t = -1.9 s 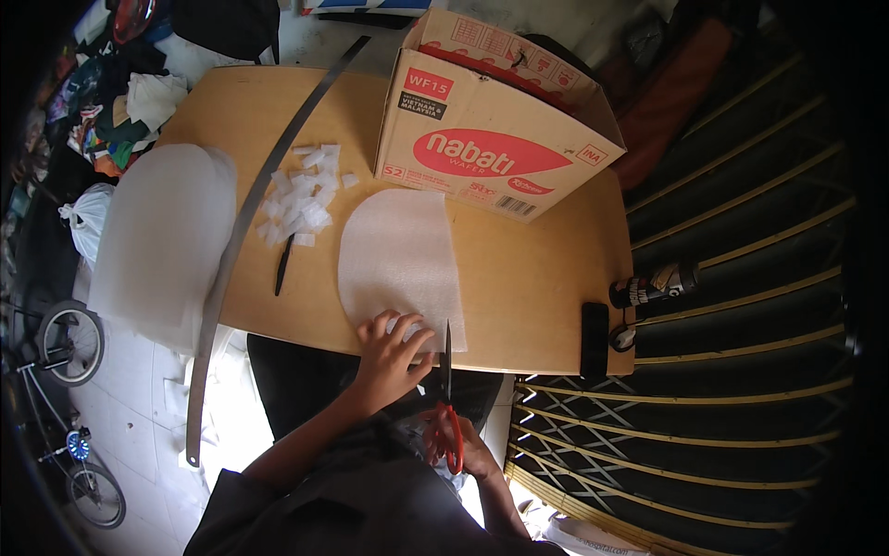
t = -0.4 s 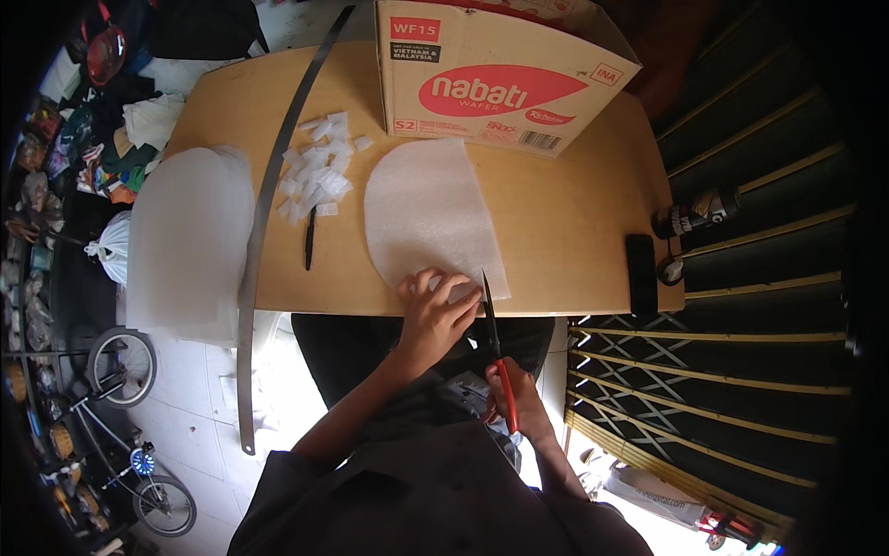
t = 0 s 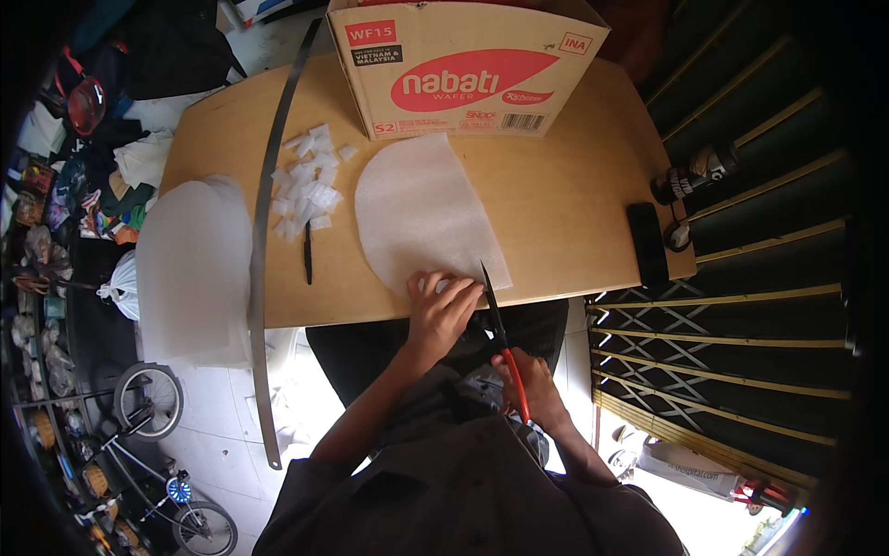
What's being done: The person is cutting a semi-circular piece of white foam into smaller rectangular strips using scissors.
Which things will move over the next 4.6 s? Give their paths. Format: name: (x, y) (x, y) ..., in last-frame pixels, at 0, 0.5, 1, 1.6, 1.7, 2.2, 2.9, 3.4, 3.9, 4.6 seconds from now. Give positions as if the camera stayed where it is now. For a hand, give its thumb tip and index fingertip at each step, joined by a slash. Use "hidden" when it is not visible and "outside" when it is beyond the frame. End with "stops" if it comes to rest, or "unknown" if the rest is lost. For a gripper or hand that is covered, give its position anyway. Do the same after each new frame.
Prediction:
red-handled scissors: (504, 345) (502, 345) (498, 337) (496, 334) (495, 333) (496, 336) (500, 329) (501, 329) (502, 326) (500, 318)
semi-circular white foam sheet: (426, 213) (424, 214) (438, 217) (436, 216) (436, 216) (439, 219) (442, 228) stops
left hand: (474, 295)/(479, 287) (473, 289)/(473, 283) (473, 296)/(474, 293) (473, 295)/(473, 293) (473, 295)/(473, 293) (471, 295)/(472, 294) (469, 275)/(467, 259) (469, 267)/(460, 229) unknown
right hand: (491, 361)/(508, 376) (490, 361)/(503, 376) (486, 349)/(494, 368) (483, 349)/(493, 365) (483, 347)/(491, 366) (486, 348)/(492, 370) (486, 337)/(498, 364) (486, 333)/(495, 367) (498, 334)/(495, 358) (493, 318)/(495, 368)

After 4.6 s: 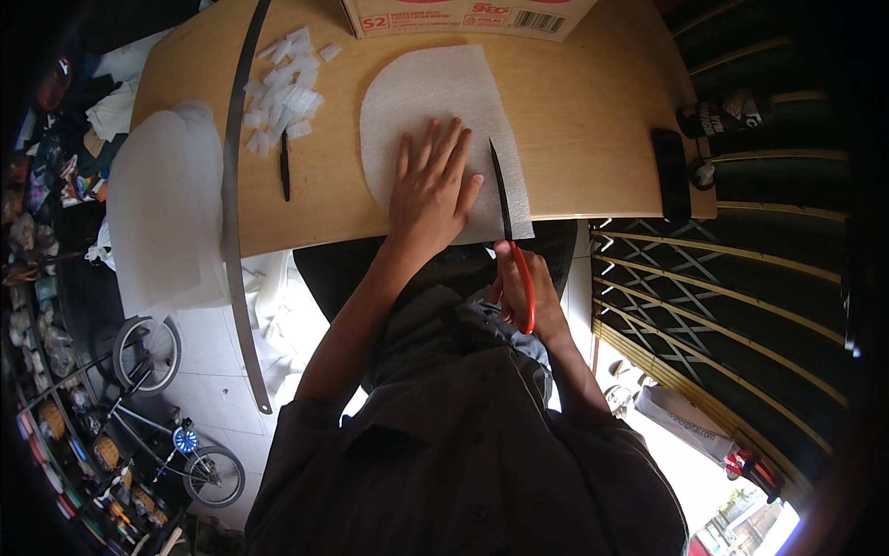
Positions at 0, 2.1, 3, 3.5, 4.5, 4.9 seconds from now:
red-handled scissors: (510, 236) (541, 241) (559, 268) (560, 282) (540, 281) (521, 295)
semi-circular white foam sheet: (438, 136) (451, 133) (452, 123) (450, 114) (426, 126) (426, 126)
white foam strip: hidden (453, 232) (463, 218) (465, 212) (421, 170) (436, 156)
left hand: (478, 176)/(466, 133) (450, 205)/(459, 160) (468, 181)/(487, 149) (476, 165)/(490, 152) (434, 148)/(419, 138) (420, 131)/(415, 139)
right hand: (503, 236)/(502, 293) (543, 252)/(559, 292) (578, 294)/(559, 307) (579, 303)/(558, 330) (555, 307)/(527, 323) (529, 349)/(509, 309)

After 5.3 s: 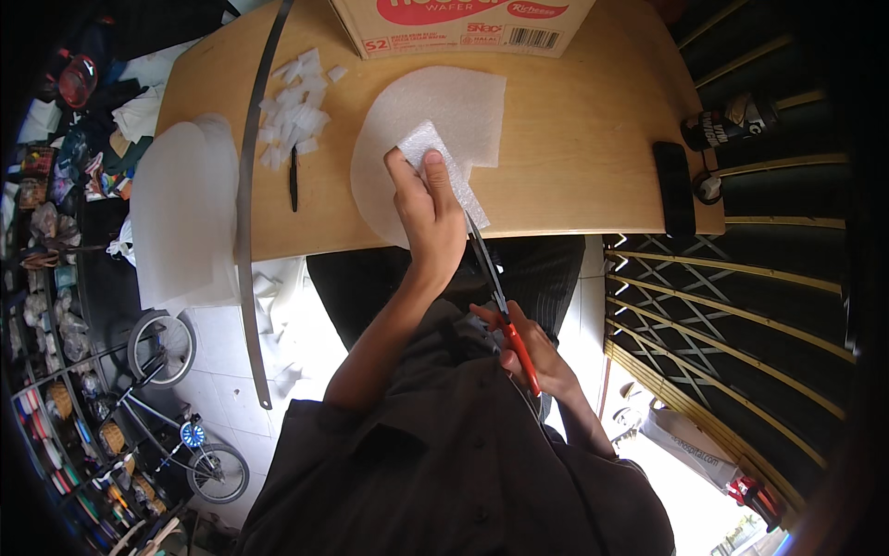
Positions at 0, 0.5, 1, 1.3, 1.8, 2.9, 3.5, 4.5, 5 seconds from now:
red-handled scissors: (504, 311) (494, 303) (466, 303) (467, 299) (470, 294) (475, 291) (474, 289) (477, 279) (478, 271)
white foam strip: (444, 177) (444, 180) (403, 174) (408, 164) (407, 162) (436, 174) (440, 182) (442, 192) (445, 189)
left hand: (431, 152)/(425, 154) (439, 194)/(437, 186) (410, 216)/(406, 217) (415, 208)/(413, 207) (416, 204)/(415, 202) (431, 195)/(431, 200) (440, 202)/(438, 207) stops
right hand: (499, 362)/(500, 324) (494, 353)/(477, 312) (450, 349)/(463, 321) (446, 346)/(465, 316) (439, 337)/(469, 317) (445, 326)/(473, 317) (451, 323)/(468, 309) (456, 304)/(477, 316) (457, 298)/(476, 299)

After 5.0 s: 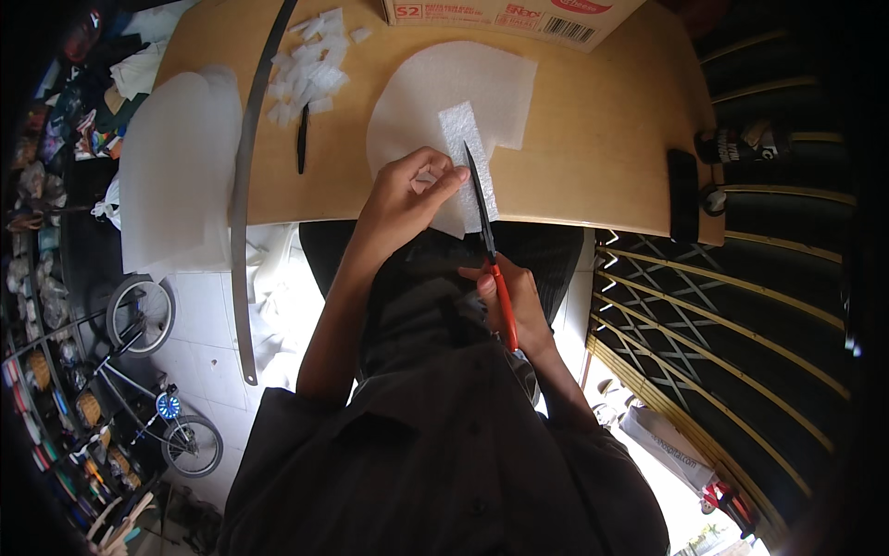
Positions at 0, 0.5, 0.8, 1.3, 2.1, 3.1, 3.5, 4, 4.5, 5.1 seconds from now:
red-handled scissors: (490, 253) (482, 255) (478, 251) (481, 248) (484, 249) (485, 223) (483, 217) (489, 215) (476, 264) (466, 259)
white foam strip: (468, 165) (458, 171) (454, 170) (462, 178) (469, 183) (457, 189) (446, 180) (419, 158) (406, 175) (411, 199)
left hand: (463, 171)/(454, 183) (447, 162)/(437, 178) (446, 164)/(430, 181) (451, 163)/(438, 176) (459, 160)/(439, 178) (453, 162)/(444, 174) (444, 154)/(436, 168) (423, 135)/(425, 144) (411, 159)/(410, 158) (418, 188)/(413, 191)
right hand: (470, 278)/(482, 282) (459, 276)/(480, 296) (460, 275)/(476, 283) (459, 266)/(475, 285) (464, 260)/(469, 280) (467, 234)/(475, 261) (464, 228)/(475, 257) (474, 220)/(473, 245) (464, 290)/(467, 287) (447, 278)/(467, 291)

